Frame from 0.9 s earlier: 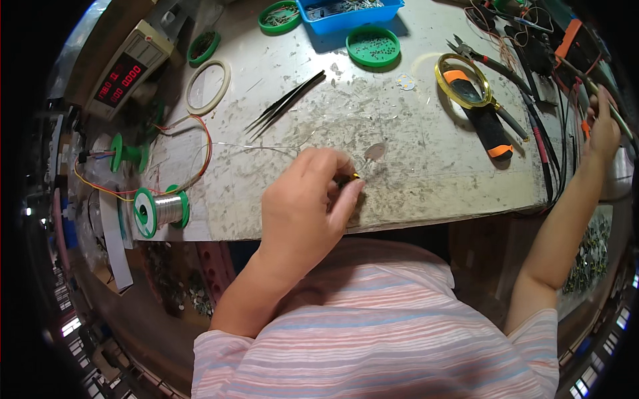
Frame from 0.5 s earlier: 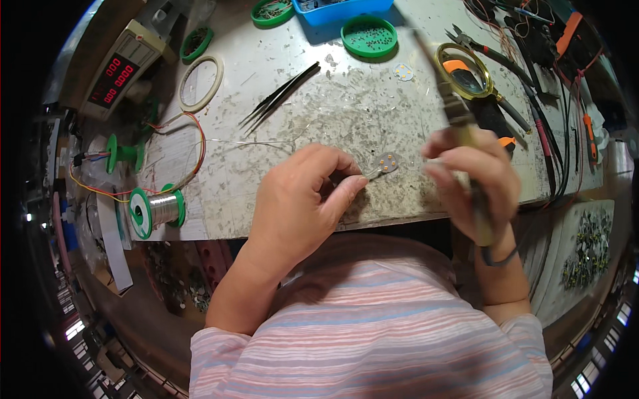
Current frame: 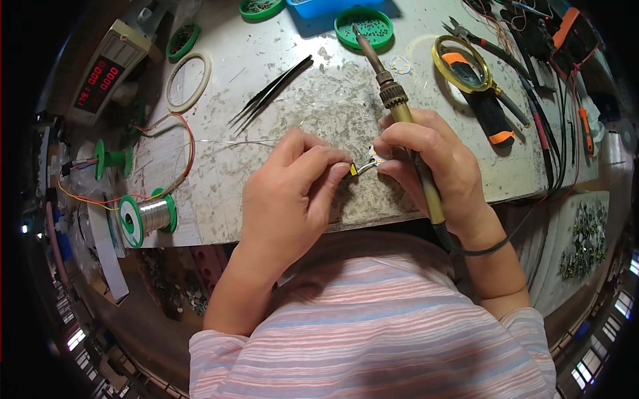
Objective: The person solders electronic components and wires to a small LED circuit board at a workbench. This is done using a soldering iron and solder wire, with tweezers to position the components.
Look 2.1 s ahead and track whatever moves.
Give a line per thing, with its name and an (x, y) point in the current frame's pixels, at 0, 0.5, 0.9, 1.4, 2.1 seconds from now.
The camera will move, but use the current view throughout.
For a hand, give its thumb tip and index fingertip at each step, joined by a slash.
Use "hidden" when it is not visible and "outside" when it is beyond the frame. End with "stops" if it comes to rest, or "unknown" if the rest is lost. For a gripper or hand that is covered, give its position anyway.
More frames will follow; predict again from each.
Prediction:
soldering iron: (401, 115) (403, 113) (454, 115) (483, 194) (467, 201)
strand of solder wire: (240, 142) (240, 142) (211, 140) (238, 185) (238, 183)
left hand: (337, 169)/(340, 157) (305, 166)/(311, 144) (304, 130)/(293, 117) (349, 185)/(352, 181) (352, 182)/(355, 176)
right hand: (386, 162)/(388, 133) (388, 162)/(386, 132) (426, 157)/(443, 128) (497, 230)/(495, 193) (463, 219)/(476, 197)

